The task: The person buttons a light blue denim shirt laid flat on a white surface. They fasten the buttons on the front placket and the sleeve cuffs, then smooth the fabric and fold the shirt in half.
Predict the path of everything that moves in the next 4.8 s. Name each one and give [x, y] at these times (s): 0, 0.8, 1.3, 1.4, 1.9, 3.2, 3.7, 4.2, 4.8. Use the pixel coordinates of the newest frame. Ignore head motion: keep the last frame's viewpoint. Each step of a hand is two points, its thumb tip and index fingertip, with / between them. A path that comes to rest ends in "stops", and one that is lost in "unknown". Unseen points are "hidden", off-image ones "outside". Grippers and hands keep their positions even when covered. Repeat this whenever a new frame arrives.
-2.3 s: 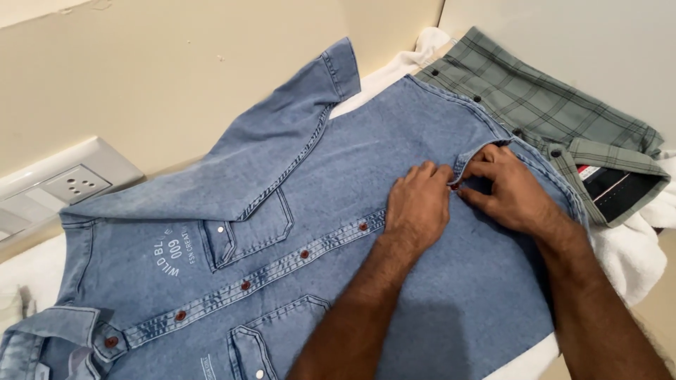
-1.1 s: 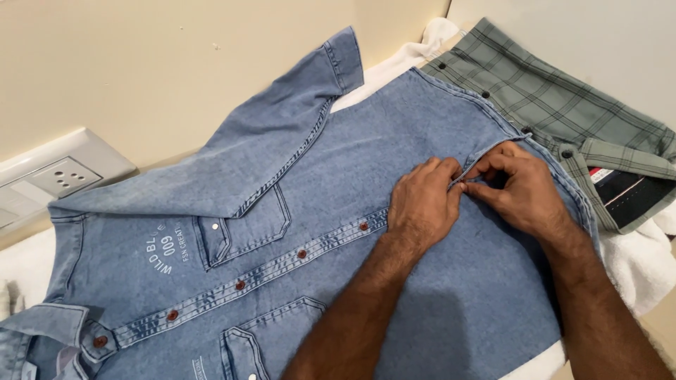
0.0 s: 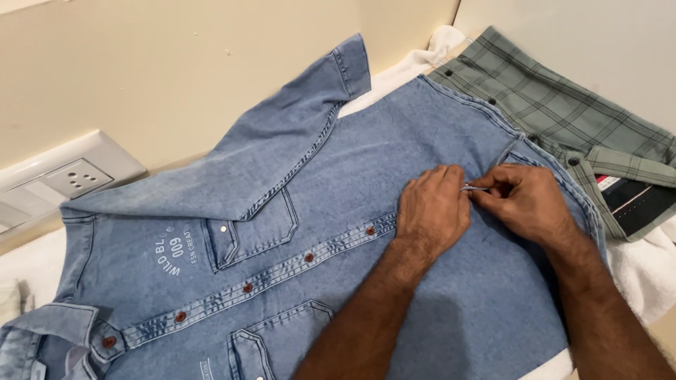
light blue denim shirt: [315, 251] [316, 251] [318, 252] [319, 251] [318, 252] [341, 244] [327, 242] [328, 234] [325, 235]
left hand: [462, 193]/[458, 183] [466, 195]/[466, 181] [467, 194]/[463, 182] [468, 195]/[465, 182] [474, 195]/[466, 185] [323, 179]/[298, 160] [313, 187]/[280, 160] [246, 189]/[221, 178] [190, 184]/[175, 175]
right hand: [475, 196]/[474, 185] [477, 193]/[478, 182] [479, 193]/[478, 181] [480, 192]/[479, 180] [483, 184]/[485, 176] [468, 167]/[493, 135] [391, 179]/[389, 143] [372, 128]/[380, 96] [392, 119]/[377, 86]

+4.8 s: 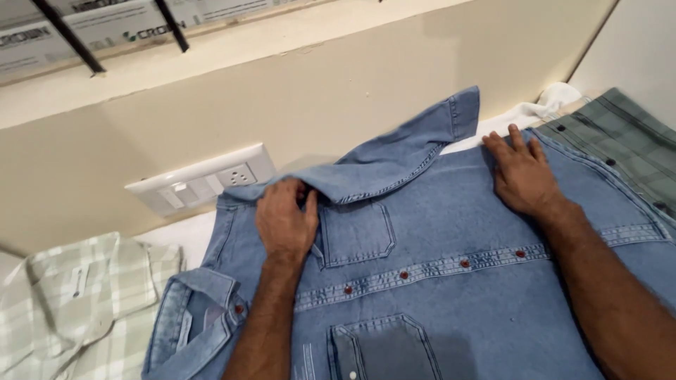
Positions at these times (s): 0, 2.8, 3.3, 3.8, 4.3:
light blue denim shirt: [423, 269] [245, 208] [373, 306] outside [340, 379]
left hand: [311, 197]/[300, 186] [33, 275]/[67, 267] outside outside [200, 305]/[219, 286]

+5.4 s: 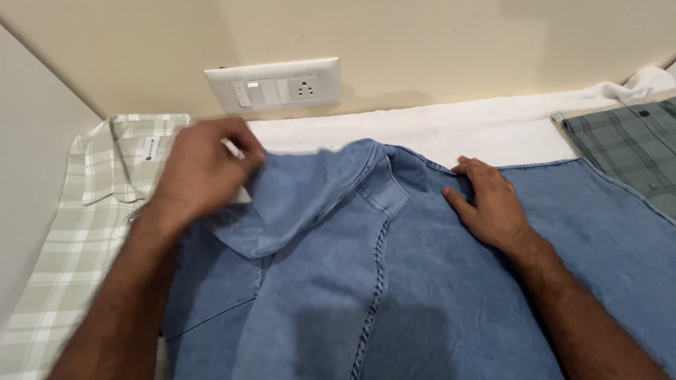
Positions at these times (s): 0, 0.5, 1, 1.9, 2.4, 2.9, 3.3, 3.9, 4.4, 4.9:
light blue denim shirt: [423, 280] [415, 282] [412, 279] [416, 282] [417, 284] [418, 287] [416, 282] [407, 287] [407, 253] [403, 264]
left hand: [255, 157]/[254, 155] [212, 124]/[205, 106] [250, 188]/[239, 156] [275, 181]/[274, 155] [213, 97]/[223, 91] [235, 169]/[188, 122] [291, 187]/[247, 190] [201, 90]/[175, 77] [253, 73]/[224, 52] [279, 184]/[262, 131]
right hand: [447, 192]/[458, 168] [462, 189]/[471, 167] [472, 181]/[474, 175] [473, 181]/[474, 174] [480, 177]/[483, 171] [570, 165]/[567, 147] [600, 214]/[630, 199] [576, 179]/[597, 180] [593, 103]/[629, 90] [575, 183]/[610, 154]

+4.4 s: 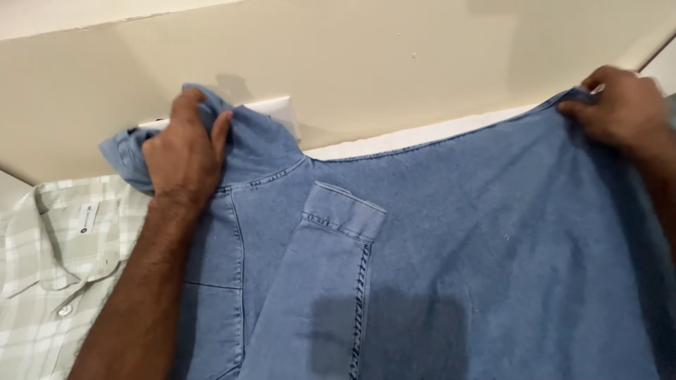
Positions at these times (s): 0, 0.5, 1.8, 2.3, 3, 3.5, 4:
light blue denim shirt: [407, 274] [404, 287] [434, 313] [420, 311] [417, 294] [407, 286] [400, 282]
left hand: [229, 116]/[197, 98] [266, 223]/[243, 171] outside unknown
right hand: [564, 108]/[595, 92] [560, 187]/[589, 155] unknown

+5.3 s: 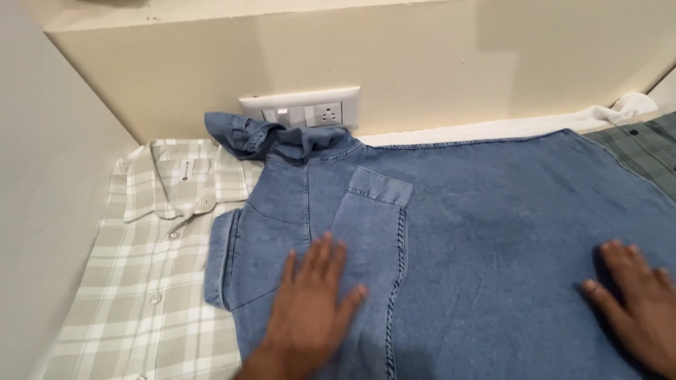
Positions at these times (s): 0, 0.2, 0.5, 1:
left hand: [361, 291]/[336, 245] [361, 352]/[337, 293] [348, 375]/[324, 310] [352, 303]/[324, 259]
right hand: [592, 280]/[616, 244] [598, 304]/[621, 271] [626, 296]/[649, 278] unknown

